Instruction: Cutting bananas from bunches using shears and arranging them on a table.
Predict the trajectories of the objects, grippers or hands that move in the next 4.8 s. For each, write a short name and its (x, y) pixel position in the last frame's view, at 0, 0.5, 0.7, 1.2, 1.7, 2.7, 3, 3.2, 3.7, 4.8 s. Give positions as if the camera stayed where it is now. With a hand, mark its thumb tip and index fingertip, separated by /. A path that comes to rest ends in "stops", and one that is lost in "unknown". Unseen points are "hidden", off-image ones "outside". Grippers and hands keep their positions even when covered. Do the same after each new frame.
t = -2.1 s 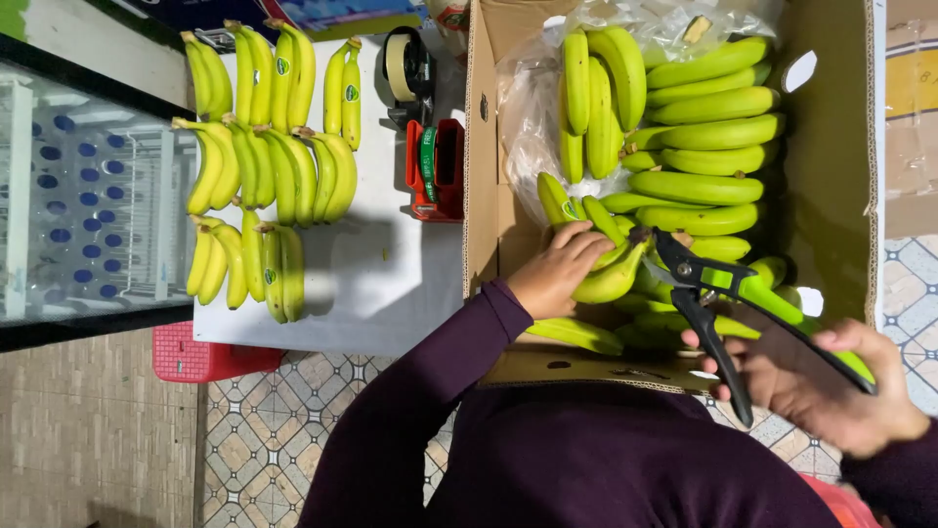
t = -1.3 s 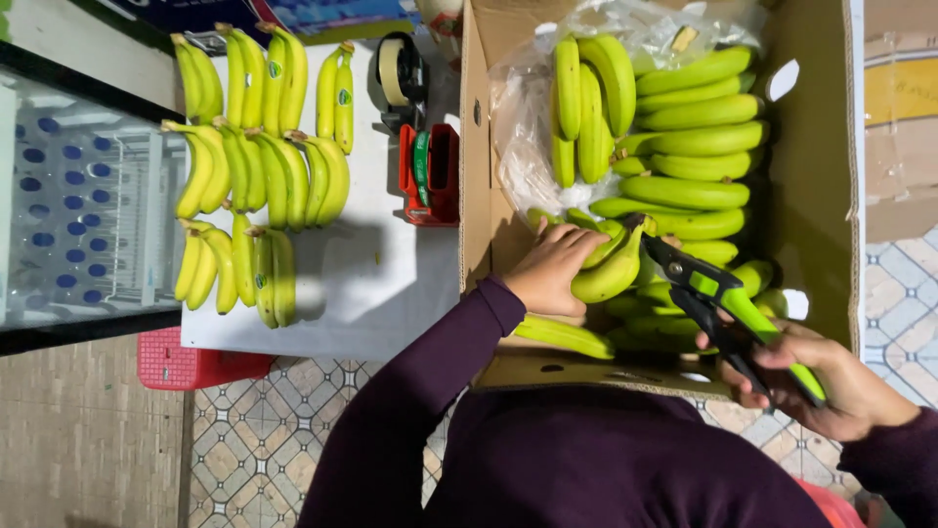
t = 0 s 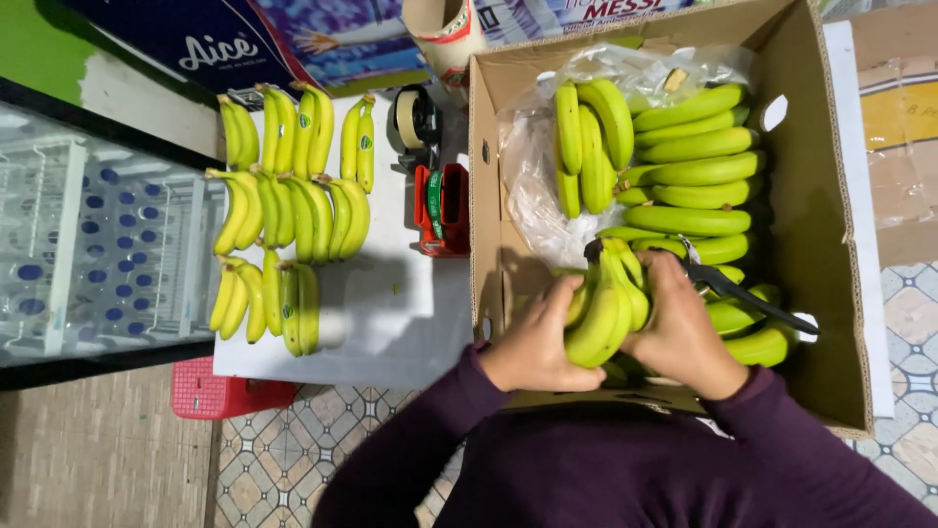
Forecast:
green banana pair with sticker: (594, 315) (437, 266) (499, 264) (503, 271) (575, 268) (465, 220) (582, 241) (568, 244) (534, 280) (340, 335)
green bananas with thick cut stem: (630, 293) (669, 206) (649, 191) (582, 273) stops
left hand: (600, 376)/(589, 282) (384, 295)/(459, 238) (410, 226)/(507, 212) (453, 266)/(518, 238) (538, 268)/(568, 232) (448, 175)/(455, 153) (551, 219)/(580, 212) (519, 236)/(558, 220) (517, 251)/(542, 221) (353, 315)/(337, 298)
right hand: (601, 340)/(633, 262) (708, 218)/(733, 163) (672, 192)/(722, 149) (677, 366)/(720, 291) (612, 342)/(599, 281) (740, 348)/(732, 265) (592, 308)/(608, 252) (572, 308)/(598, 267) (560, 279)/(527, 327) (381, 346)/(414, 314)

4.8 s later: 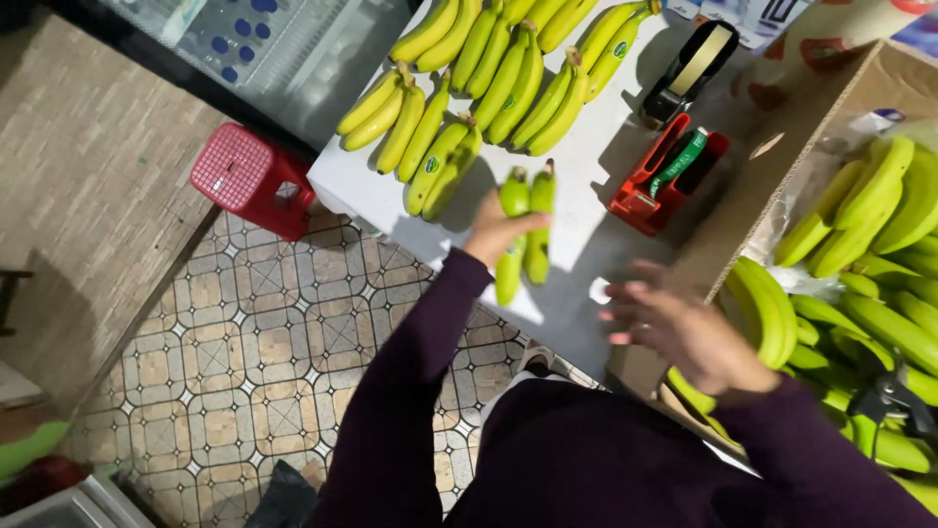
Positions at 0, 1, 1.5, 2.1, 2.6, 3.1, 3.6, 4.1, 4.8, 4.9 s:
green and black pruning shears: (888, 406) (888, 406) (888, 406) (879, 406) outside outside (911, 399) (929, 401) (906, 400) (907, 404)
green banana pair with sticker: (525, 232) (501, 171) (506, 175) (537, 201) stops
green bananas with thick cut stem: (762, 311) (762, 311) (762, 311) (754, 306) (746, 330) (824, 319) (794, 339) (832, 342) (836, 338) (846, 345)
left hand: (559, 223)/(533, 192) (503, 191)/(479, 155) (500, 190)/(478, 159) (727, 348)/(802, 342) (743, 334)/(785, 309) (886, 272)/(899, 309) (851, 272)/(854, 306) (927, 346)/(904, 260) (884, 369)/(931, 267) (892, 378)/outside
right hand: (626, 280)/(629, 263) (899, 454)/(922, 421) (822, 443)/(935, 415) (847, 457)/outside outside (933, 496)/outside (906, 494)/outside (910, 511)/outside (858, 488)/outside (862, 481)/outside

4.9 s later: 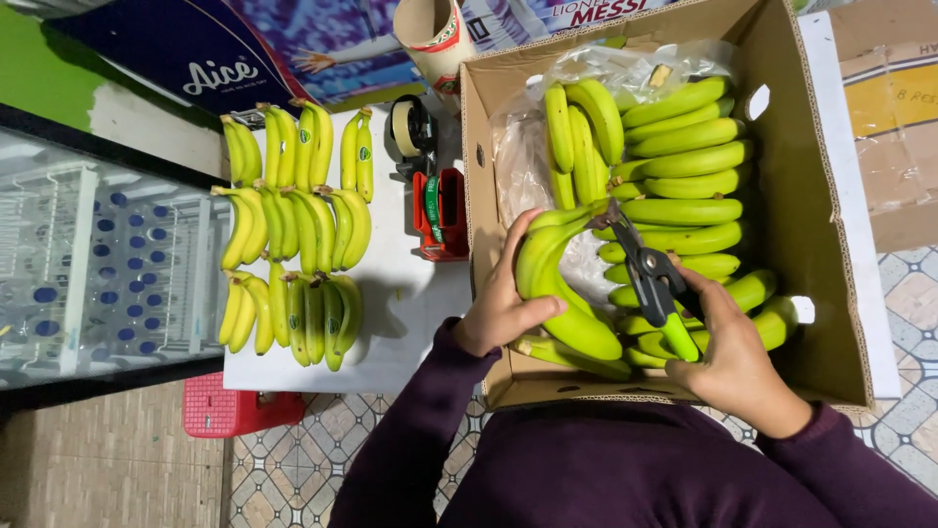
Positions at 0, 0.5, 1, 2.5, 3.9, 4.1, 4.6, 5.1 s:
green and black pruning shears: (654, 285) (678, 267) (679, 264) (672, 275) (687, 278) (687, 282) (663, 275) (704, 254)
green bananas with thick cut stem: (557, 285) (534, 298) (527, 291) (529, 300) (495, 291) (500, 294) (527, 290) (505, 263)
left hand: (561, 302)/(541, 208) (517, 249)/(550, 253) (508, 226)/(563, 247) (512, 240)/(548, 262) (505, 228)/(557, 256) (511, 231)/(561, 261) (534, 235)/(560, 273) (460, 236)/(529, 226)
right hand: (657, 368)/(674, 264) (717, 338)/(699, 248) (727, 352)/(693, 244) (712, 353)/(687, 246) (722, 341)/(697, 251) (714, 345)/(690, 255) (690, 335)/(679, 255) (701, 301)/(738, 249)

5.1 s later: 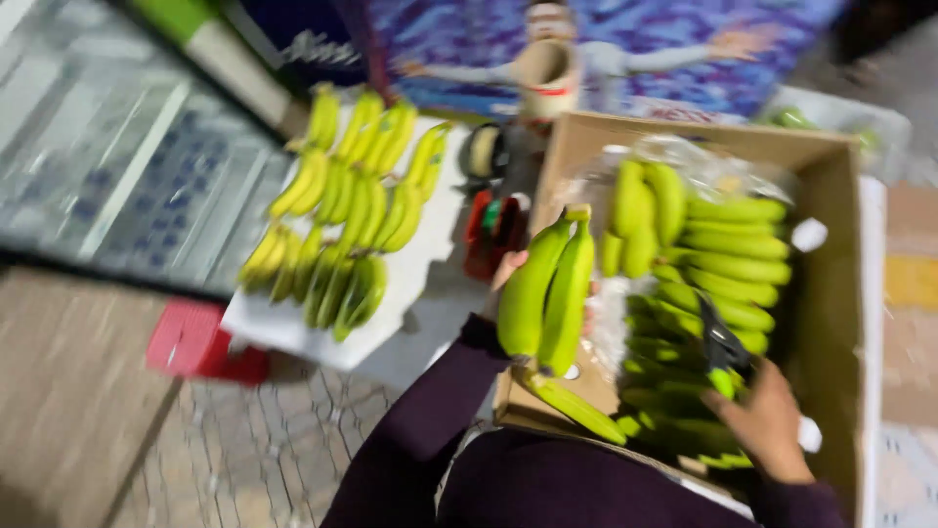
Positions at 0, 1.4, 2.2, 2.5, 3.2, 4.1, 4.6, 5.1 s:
green and black pruning shears: (721, 352) (676, 360) (680, 350) (679, 372) (683, 406) (773, 364) (730, 347) (733, 348)
green bananas with thick cut stem: (548, 293) (563, 321) (561, 320) (551, 315) (568, 302) (630, 325) (646, 312) (615, 286)
single green banana: hidden hidden hidden hidden hidden (590, 351) (590, 329) (563, 350)
left hand: (524, 254)/(588, 267) (548, 270)/(579, 266) (556, 282)/(586, 275) (552, 322)/(556, 265) (547, 334)/(545, 289) (621, 318)/(622, 283) (596, 287)/(599, 273) (539, 303)/(554, 299)
right hand: (707, 393)/(753, 358) (719, 461)/(741, 478) (731, 436)/(683, 405) (722, 473)/(652, 345) (713, 507)/(649, 415) (748, 419)/(756, 361) (702, 380)/(764, 332) (609, 355)/(601, 325)

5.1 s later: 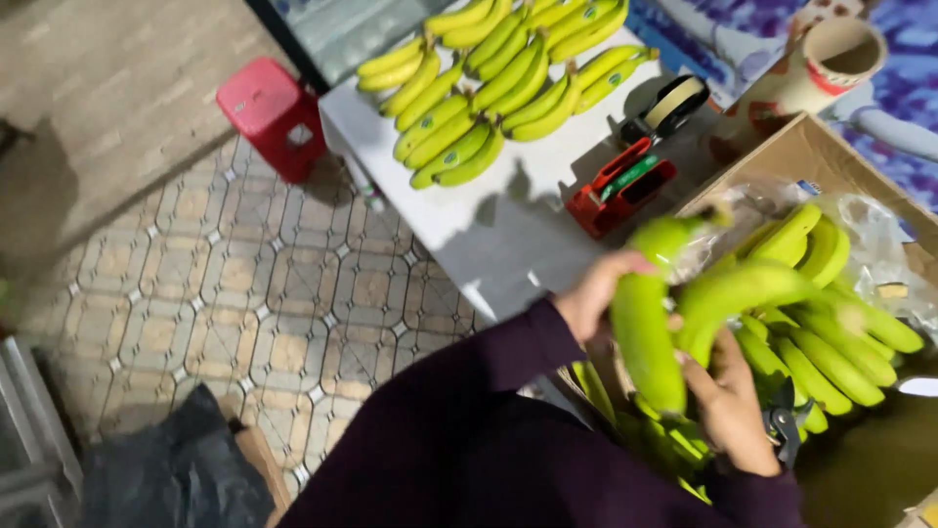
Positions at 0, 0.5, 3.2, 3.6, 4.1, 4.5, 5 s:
green bananas with thick cut stem: (730, 301) (680, 266) (629, 261) (619, 127) (646, 208) (626, 218) (669, 265)
single green banana: (645, 323) (515, 214) (495, 155) stops
small yellow-green bananas: outside outside outside (549, 152) (586, 203) (573, 216) (517, 125)
left hand: (654, 269)/(666, 274) (536, 222)/(532, 195) outside (599, 62)/(603, 68) (645, 125)/(654, 119) (648, 133)/(647, 122) (574, 89)/(582, 53)
right hand: (677, 355)/(684, 325) (629, 290)/(648, 281) (592, 259)/(650, 250) (603, 110)/(621, 119) (631, 191)/(672, 165) (616, 167)/(632, 148) (658, 230)/(651, 228)

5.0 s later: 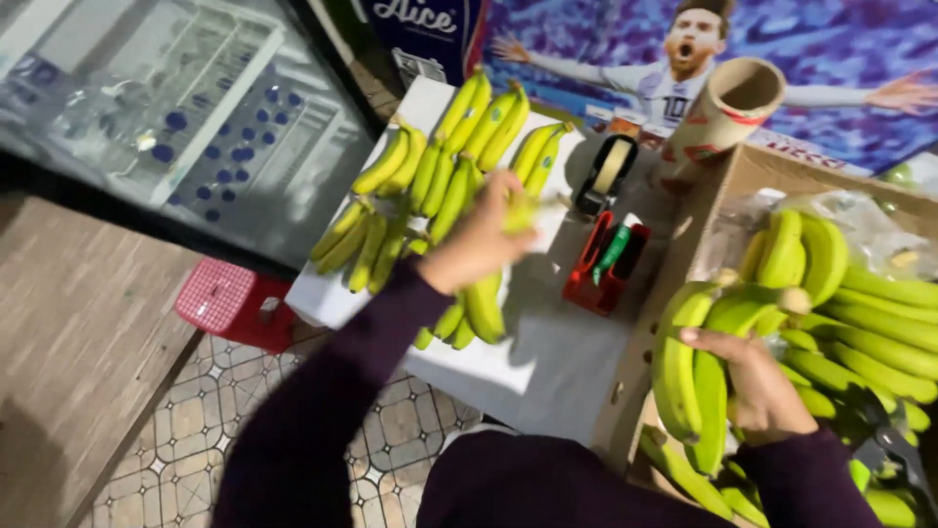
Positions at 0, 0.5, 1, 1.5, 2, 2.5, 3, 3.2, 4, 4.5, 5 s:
green bananas with thick cut stem: (711, 370) (620, 332) (519, 275) (544, 240) stops
small yellow-green bananas: (491, 279) (502, 307) (513, 333) (497, 333) (497, 333) (497, 333) (497, 333) (497, 333) (497, 333) (497, 333) hidden
single slender yellow-green banana: (686, 475) (686, 475) (686, 475) (686, 475) (686, 475) (686, 475) (686, 475) (686, 475) (674, 464) (738, 392) (570, 324)
left hand: (537, 244)/(527, 209) (536, 320)/(530, 304) (528, 294)/(521, 290) (465, 283)/(459, 259) (376, 335)/(382, 326) (410, 329)/(414, 318) (495, 313)/(496, 301) (596, 326)/(598, 312) (673, 418)/(668, 414) (704, 373)/(696, 352) (526, 316)/(530, 313)
right hand: (681, 340)/(671, 335) (601, 299)/(616, 282) (484, 276)/(511, 263) (524, 236)/(542, 230) (522, 229)/(565, 237) (515, 238)/(569, 240) (749, 360)/(797, 353) (800, 484)/(901, 486) (837, 491)/(890, 460) (717, 438)/(739, 379) (565, 323)/(569, 325)

